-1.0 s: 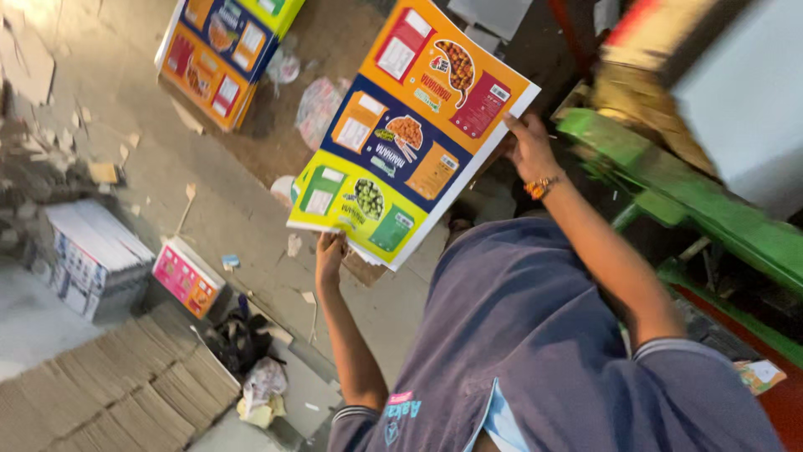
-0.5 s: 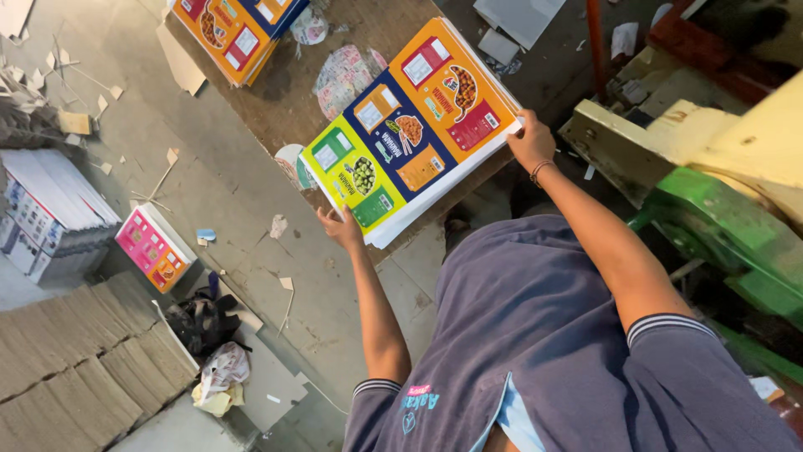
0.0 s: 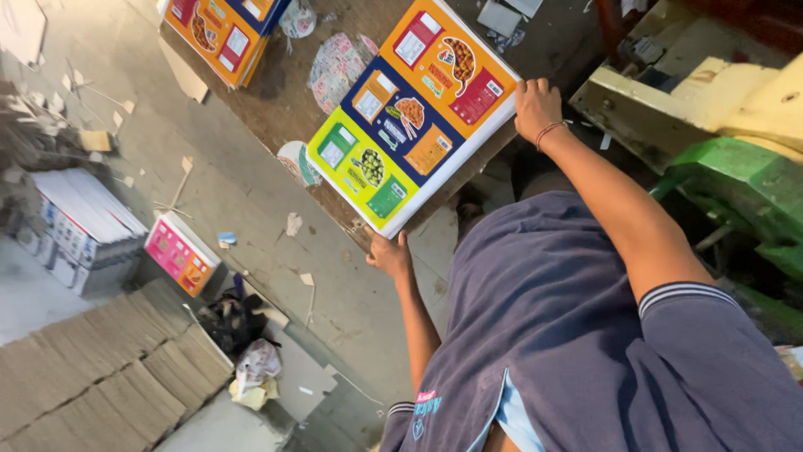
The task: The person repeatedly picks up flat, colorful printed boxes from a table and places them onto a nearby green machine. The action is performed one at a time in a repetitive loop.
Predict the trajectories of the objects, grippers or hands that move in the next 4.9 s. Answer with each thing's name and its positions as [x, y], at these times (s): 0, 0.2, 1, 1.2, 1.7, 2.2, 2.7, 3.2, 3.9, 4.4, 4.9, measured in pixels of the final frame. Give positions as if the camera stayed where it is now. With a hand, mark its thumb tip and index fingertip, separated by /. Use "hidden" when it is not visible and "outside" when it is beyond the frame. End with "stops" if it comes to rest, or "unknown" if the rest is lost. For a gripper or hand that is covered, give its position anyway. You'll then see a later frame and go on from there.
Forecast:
orange, navy and lime printed box sheet: hidden hidden outside [521, 22] [402, 134] [404, 122] [403, 129] [398, 120] stops
left hand: [404, 226]/[363, 219] [395, 226]/[372, 222] [508, 91]/[500, 77] [432, 104]/[422, 91] [322, 175]/[307, 181] [323, 173]/[307, 180] [403, 234]/[376, 232] [389, 225]/[374, 232] [399, 224]/[390, 233] [394, 224]/[386, 228] [429, 149]/[422, 143]
right hand: [512, 108]/[515, 76] [506, 108]/[513, 67] [622, 62]/[654, 32] [646, 103]/[621, 99] [507, 69]/[517, 54] [504, 83]/[517, 67] [516, 114]/[521, 88] [513, 93]/[513, 71] [621, 200]/[642, 194] [636, 186]/[649, 182] [617, 179]/[628, 162]

